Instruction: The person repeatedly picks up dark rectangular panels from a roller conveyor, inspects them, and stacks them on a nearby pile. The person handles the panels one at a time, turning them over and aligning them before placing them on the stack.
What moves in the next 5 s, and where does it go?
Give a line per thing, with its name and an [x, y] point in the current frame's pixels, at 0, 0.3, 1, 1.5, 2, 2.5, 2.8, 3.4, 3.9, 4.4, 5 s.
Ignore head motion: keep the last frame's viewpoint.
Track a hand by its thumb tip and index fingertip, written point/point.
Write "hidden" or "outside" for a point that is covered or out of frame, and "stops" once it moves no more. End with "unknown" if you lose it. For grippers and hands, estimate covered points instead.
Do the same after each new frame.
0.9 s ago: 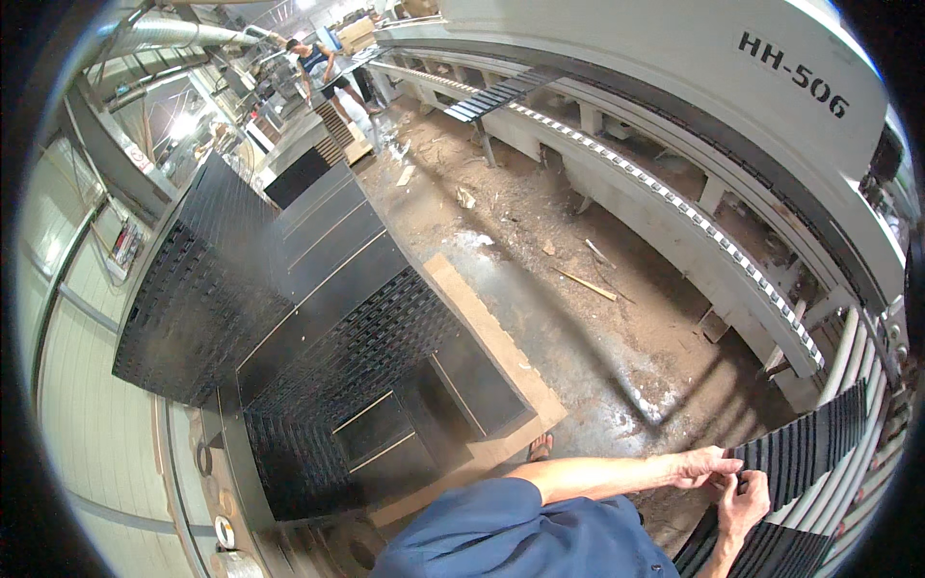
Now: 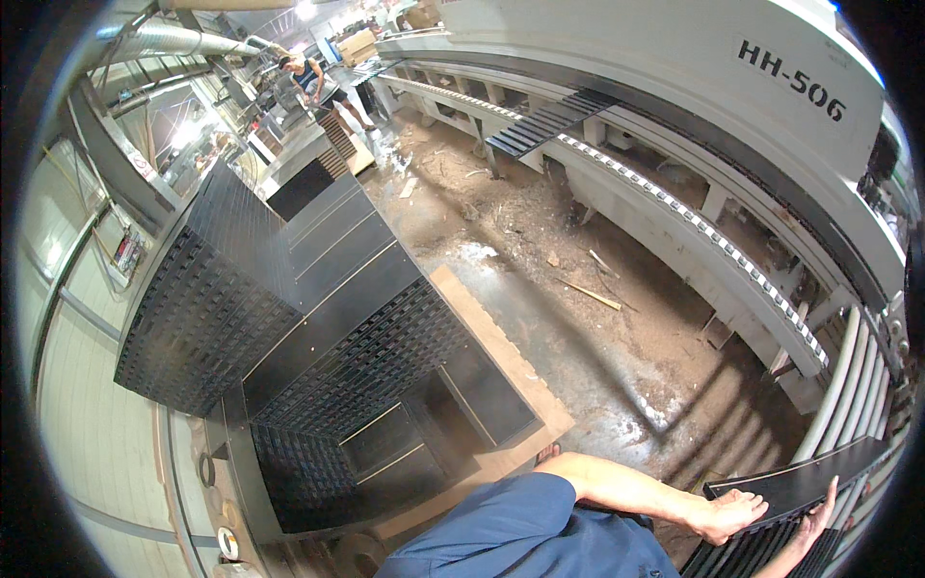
black wood-grain panel with ribbed face: [796, 484] [794, 497] [789, 519] [783, 555] [780, 552] [767, 530] [768, 532] [751, 554] outside [743, 576] [743, 576]
black panel with ribbed face: [549, 123] [549, 123] [549, 123] [549, 123] [549, 123] [549, 123] [549, 123] [549, 123] [549, 123] [549, 123] [858, 401]
left hand: [721, 537]/[761, 504] [709, 545]/[757, 525] [707, 504]/[716, 466] [712, 515]/[722, 496] [723, 514]/[723, 515] [709, 464]/[709, 462] [714, 440]/[710, 441] [717, 471]/[711, 457] [721, 505]/[717, 494] [702, 460]/[697, 463] [620, 402]/[618, 407]
right hand: [830, 492]/[821, 483] [797, 514]/[794, 505] [776, 554]/[784, 545] outside/[774, 568] [732, 573]/outside outside unknown

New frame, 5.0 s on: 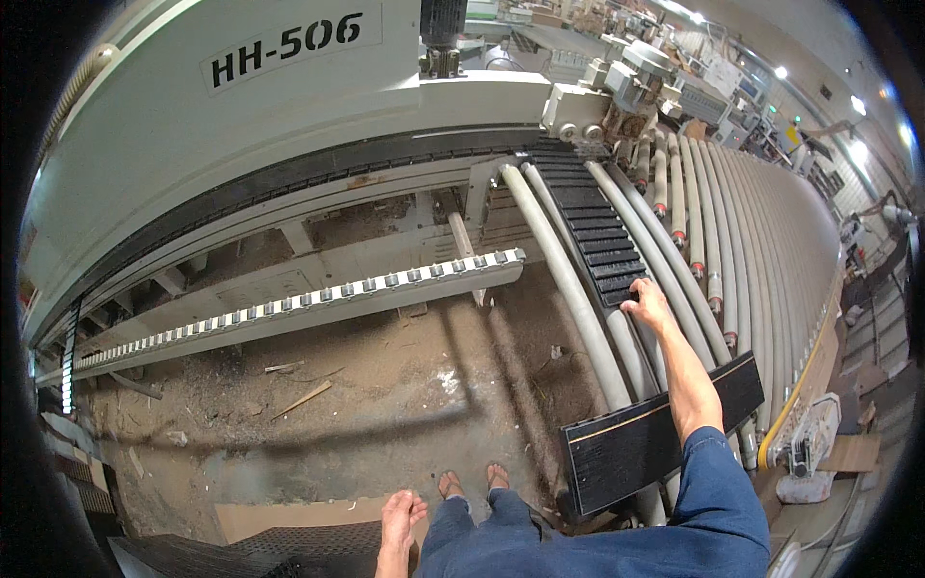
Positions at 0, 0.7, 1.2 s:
black panel with ribbed face: [590, 224] [625, 317] [667, 373]
left hand: [408, 493]/[413, 494] [515, 400]/[527, 393] [515, 465]/[525, 429]
right hand: [621, 309]/[631, 293] [529, 411]/[543, 402] [673, 384]/[661, 374]

